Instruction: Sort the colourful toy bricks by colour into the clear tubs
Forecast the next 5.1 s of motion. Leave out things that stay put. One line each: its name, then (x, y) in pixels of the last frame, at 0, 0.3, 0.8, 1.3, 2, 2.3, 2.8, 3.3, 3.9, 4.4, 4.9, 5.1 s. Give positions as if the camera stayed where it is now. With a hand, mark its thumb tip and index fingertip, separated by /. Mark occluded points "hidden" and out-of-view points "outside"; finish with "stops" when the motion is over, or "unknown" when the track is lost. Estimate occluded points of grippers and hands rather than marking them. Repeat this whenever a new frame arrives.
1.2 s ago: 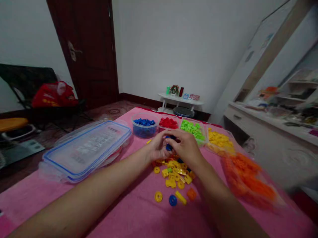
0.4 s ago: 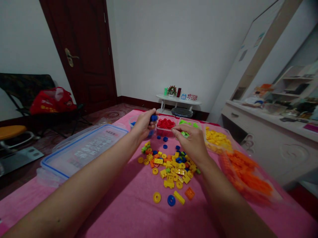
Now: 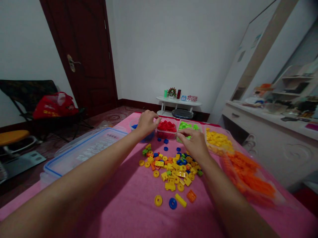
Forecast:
blue round brick: hidden hidden hidden (159, 162) (159, 162) (159, 162) (159, 161) (165, 153) hidden hidden hidden hidden
left hand: (161, 119)/(158, 121) (174, 151)/(172, 145) (166, 154)/(173, 148) (146, 158)/(150, 152) (152, 150)/(159, 148) (152, 150)/(157, 150) (153, 158)/(154, 154) (155, 156)/(154, 150) (173, 138)/(176, 141) (158, 113)/(159, 116) (172, 145)/(175, 142) (171, 152)/(174, 150)
right hand: (179, 134)/(176, 135) (179, 137)/(176, 138) (174, 146)/(170, 144) (167, 154)/(160, 150) (168, 154)/(159, 153) (168, 155)/(162, 153) (162, 163)/(160, 159) (169, 155)/(166, 155) (170, 138)/(169, 133) (176, 134)/(174, 134) unknown

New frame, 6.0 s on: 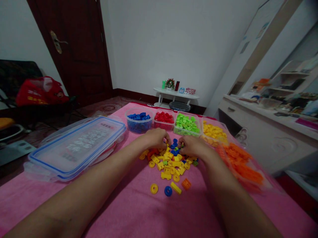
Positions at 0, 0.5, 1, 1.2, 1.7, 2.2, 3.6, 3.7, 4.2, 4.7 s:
handful of blue bricks: hidden (169, 138) (160, 136) hidden hidden hidden hidden hidden hidden hidden
left hand: (164, 147)/(169, 145) (173, 126)/(175, 136) (168, 127)/(170, 130) (172, 132)/(171, 135) (171, 136)/(171, 138) (165, 132)/(166, 134) (157, 148)/(161, 148) (157, 148)/(160, 147) (140, 141)/(142, 140) (145, 140)/(147, 139)
right hand: (183, 152)/(180, 149) (180, 136)/(179, 136) (179, 148)/(174, 147) (181, 141)/(179, 141) (184, 145)/(185, 144) (184, 127)/(185, 123) (169, 164)/(163, 160) (170, 164)/(164, 162) (171, 156)/(163, 156) (167, 157)/(164, 156)

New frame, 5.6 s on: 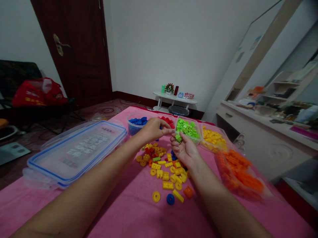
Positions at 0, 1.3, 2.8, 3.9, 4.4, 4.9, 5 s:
small green brick: hidden (198, 170) (175, 145) hidden hidden hidden hidden
left hand: (172, 130)/(172, 130) (170, 121)/(174, 133) (145, 148)/(145, 148) (161, 120)/(162, 128) (161, 121)/(163, 128) (162, 123)/(164, 129) (163, 123)/(164, 130)
right hand: (179, 131)/(175, 133) (201, 170)/(200, 171) (175, 136)/(173, 139) unknown

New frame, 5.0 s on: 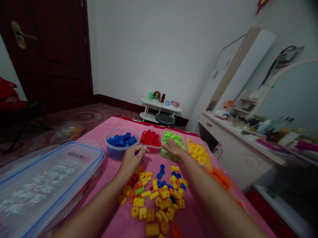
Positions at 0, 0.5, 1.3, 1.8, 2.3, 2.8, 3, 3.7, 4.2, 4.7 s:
left hand: (148, 146)/(149, 152) (134, 141)/(145, 143) (154, 165)/(159, 164) (158, 157)/(160, 155) (149, 144)/(152, 145) (137, 129)/(138, 129) (144, 152)/(148, 151) (123, 184)/(128, 180) (137, 154)/(141, 153) (138, 188)/(137, 178)
right hand: (163, 142)/(166, 138) (158, 151)/(152, 153) (168, 161)/(165, 160) (164, 161)/(162, 158) (163, 156)/(161, 152) (177, 152)/(174, 150) (173, 160)/(170, 160) (156, 190)/(151, 189) (155, 177)/(150, 175) (157, 177)/(152, 180)

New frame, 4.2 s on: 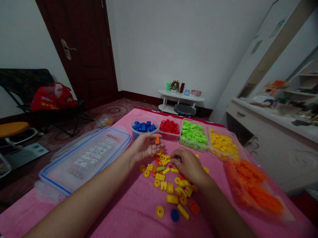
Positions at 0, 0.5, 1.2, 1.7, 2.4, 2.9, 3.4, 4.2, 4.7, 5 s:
handful of orange bricks: (157, 140) hidden hidden hidden hidden (168, 140) (210, 150) hidden hidden hidden
left hand: (157, 138)/(161, 138) (159, 167)/(158, 159) (155, 166)/(158, 165) (149, 173)/(156, 168) (148, 174)/(153, 172) (173, 142)/(174, 141) (202, 154)/(208, 149) (187, 145)/(194, 146) (185, 142)/(190, 143) (182, 149)/(185, 151)
right hand: (174, 159)/(170, 158) (176, 160)/(172, 162) (167, 158)/(162, 152) (168, 151)/(164, 149) (163, 167)/(162, 165) (177, 143)/(171, 144) (222, 138)/(216, 140) (260, 174)/(250, 167) (261, 180)/(246, 174) (219, 181)/(211, 178)

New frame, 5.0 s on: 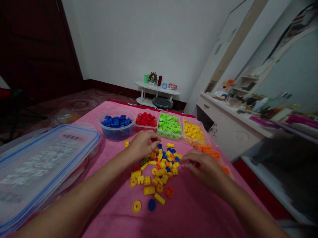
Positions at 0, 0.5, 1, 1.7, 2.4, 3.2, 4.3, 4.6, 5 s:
handful of orange bricks: hidden hidden hidden (138, 154) (138, 150) (152, 135) (164, 138) (163, 140) (162, 141)
left hand: (157, 141)/(161, 142) (153, 144)/(157, 146) (132, 174)/(138, 170) (133, 157)/(139, 157) (134, 153)/(141, 152) (152, 136)/(157, 131) (145, 137)/(149, 136) (148, 146)/(152, 142) (151, 149)/(152, 147)
right hand: (189, 164)/(183, 163) (159, 164)/(156, 163) (161, 154)/(157, 154) (161, 144)/(159, 140) (138, 157)/(135, 157) (156, 133)/(149, 137) (160, 137)/(158, 138) (160, 143)/(160, 143) (159, 142)/(160, 143)

